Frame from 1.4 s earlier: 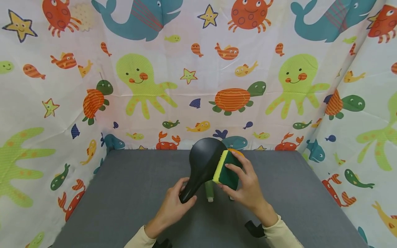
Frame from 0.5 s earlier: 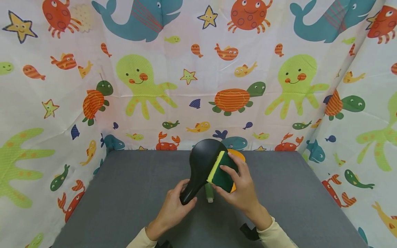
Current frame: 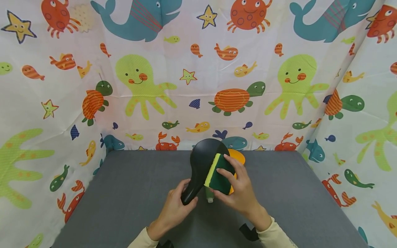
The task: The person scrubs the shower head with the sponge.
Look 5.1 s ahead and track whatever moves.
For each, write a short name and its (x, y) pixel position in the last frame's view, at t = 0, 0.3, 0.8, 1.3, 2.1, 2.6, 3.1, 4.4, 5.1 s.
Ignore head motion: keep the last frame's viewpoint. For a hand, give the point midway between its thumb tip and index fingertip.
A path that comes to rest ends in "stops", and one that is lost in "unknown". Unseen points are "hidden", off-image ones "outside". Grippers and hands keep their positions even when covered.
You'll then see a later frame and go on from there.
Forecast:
black shower head: (203, 167) (203, 171) (204, 174) (204, 171) (206, 175) (207, 175) (205, 174) (204, 179) (206, 182)
yellow and green sponge: (218, 174) (225, 167) (229, 164) (219, 173) (229, 163) (226, 163) (221, 168) (216, 169) (216, 164)
right hand: (216, 178) (224, 171) (227, 168) (217, 178) (225, 166) (223, 167) (218, 173) (211, 174) (212, 169)

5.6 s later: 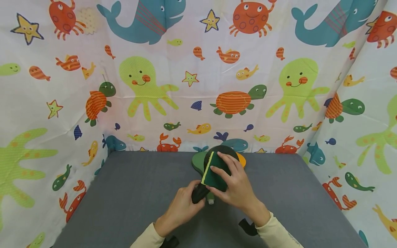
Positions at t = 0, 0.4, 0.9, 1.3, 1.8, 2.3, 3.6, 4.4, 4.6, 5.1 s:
black shower head: (204, 179) (205, 167) (205, 162) (204, 163) (202, 167) (202, 168) (201, 163) (203, 161) stops
yellow and green sponge: (215, 172) (217, 173) (227, 166) (229, 165) (222, 169) (231, 164) (221, 169) (216, 172) (214, 174) (211, 178)
left hand: (205, 189) (205, 185) (202, 182) (202, 182) (203, 182) (202, 183) (197, 172) (198, 172) (197, 171) (197, 169)
right hand: (210, 177) (214, 178) (225, 172) (227, 170) (220, 174) (229, 168) (219, 173) (214, 176) (212, 179) (207, 183)

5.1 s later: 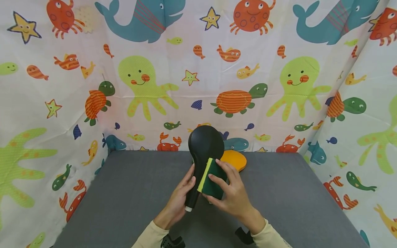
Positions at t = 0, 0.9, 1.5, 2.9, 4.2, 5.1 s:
yellow and green sponge: (212, 178) (204, 192) (208, 182) (202, 195) (210, 186) (209, 186)
right hand: (208, 184) (200, 199) (203, 189) (198, 204) (207, 193) (206, 194)

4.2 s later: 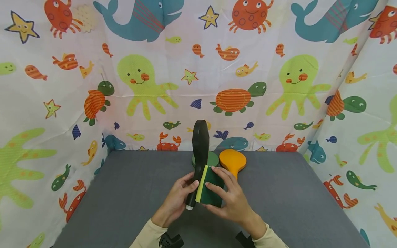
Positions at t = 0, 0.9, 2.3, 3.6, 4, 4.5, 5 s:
yellow and green sponge: (210, 185) (209, 186) (206, 187) (204, 191) (207, 189) (214, 181) (221, 175)
right hand: (206, 192) (206, 193) (202, 195) (201, 198) (203, 196) (211, 187) (220, 182)

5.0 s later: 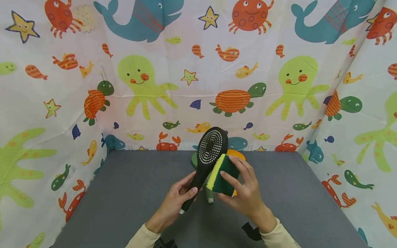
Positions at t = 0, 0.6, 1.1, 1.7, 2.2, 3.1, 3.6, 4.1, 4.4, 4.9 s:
black shower head: (206, 162) (207, 168) (208, 174) (210, 181) (207, 176) (209, 183) (208, 176) (205, 172) (204, 169) (203, 168)
yellow and green sponge: (221, 174) (237, 168) (243, 168) (246, 169) (241, 167) (242, 167) (242, 165) (239, 163) (234, 166) (226, 171)
left hand: (200, 178) (195, 186) (193, 191) (193, 195) (192, 189) (191, 194) (192, 189) (195, 186) (192, 180) (192, 179)
right hand: (220, 181) (237, 173) (243, 172) (247, 165) (243, 163) (243, 162) (242, 164) (235, 166) (231, 170) (222, 175)

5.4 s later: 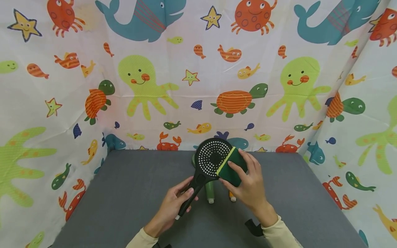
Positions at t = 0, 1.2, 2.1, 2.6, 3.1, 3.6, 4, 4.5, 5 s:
black shower head: (206, 170) (209, 173) (210, 173) (208, 171) (211, 175) (208, 175) (210, 175) (211, 179) (207, 183)
yellow and green sponge: (231, 166) (232, 166) (231, 165) (225, 169) (231, 162) (226, 167) (227, 164) (228, 164) (220, 171)
left hand: (195, 181) (199, 184) (201, 185) (202, 183) (203, 186) (204, 184) (204, 186) stops
right hand: (226, 171) (227, 169) (225, 169) (220, 173) (226, 166) (221, 171) (222, 169) (223, 169) (215, 175)

